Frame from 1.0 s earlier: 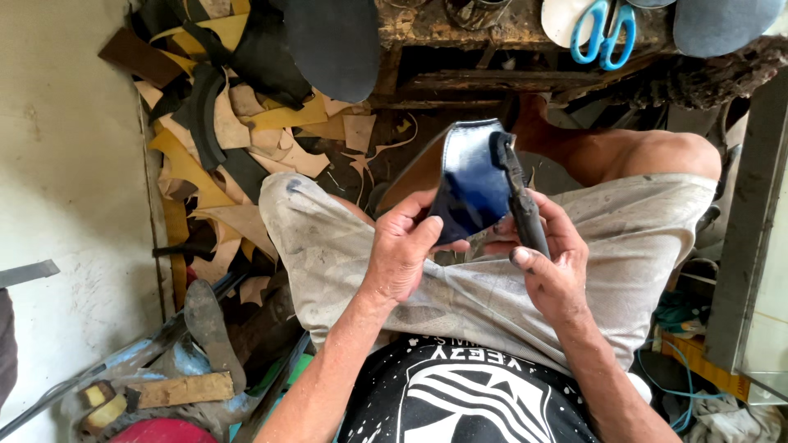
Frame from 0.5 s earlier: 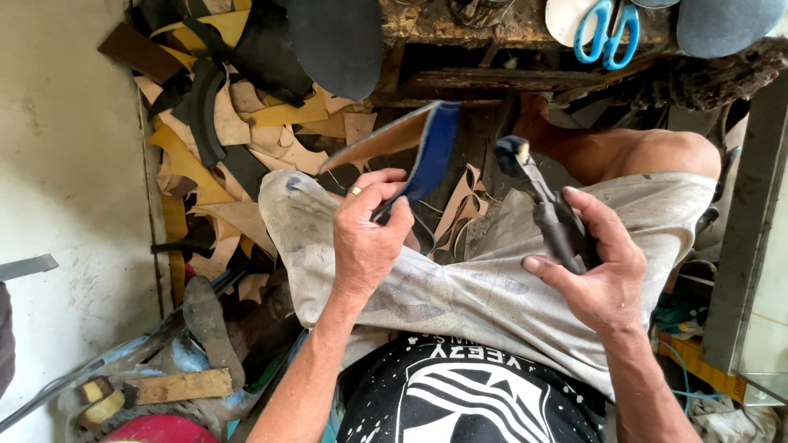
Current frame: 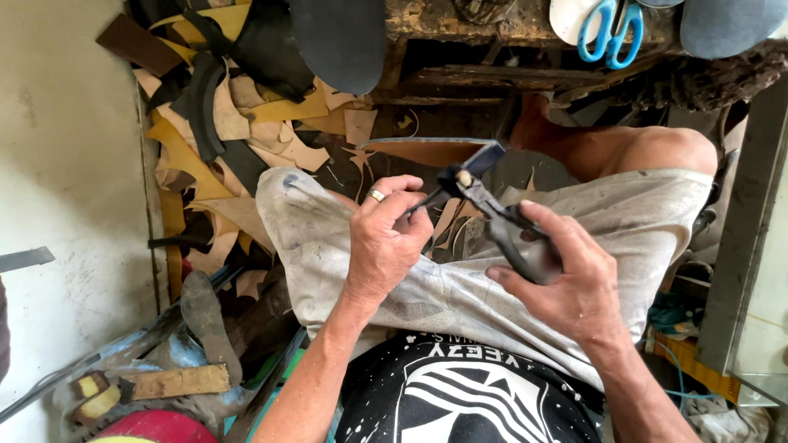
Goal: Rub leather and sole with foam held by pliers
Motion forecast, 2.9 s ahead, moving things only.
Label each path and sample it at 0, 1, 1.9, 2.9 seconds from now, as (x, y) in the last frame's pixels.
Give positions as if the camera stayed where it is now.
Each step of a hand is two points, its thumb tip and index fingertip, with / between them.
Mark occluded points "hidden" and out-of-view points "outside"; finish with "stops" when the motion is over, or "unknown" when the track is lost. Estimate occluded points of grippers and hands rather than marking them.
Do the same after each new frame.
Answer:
dark blue leather piece with tan backing: (453, 158) (454, 162) (457, 99) (418, 43)
black-handled pliers with foam pad: (499, 219) (524, 212) (602, 171) (600, 185)
left hand: (414, 209)/(427, 203) (425, 207)/(435, 204) (412, 147)/(419, 144) (407, 69)/(412, 64)
right hand: (493, 272)/(528, 204) (511, 265)/(557, 202) (571, 227)/(626, 166) (575, 236)/(621, 180)

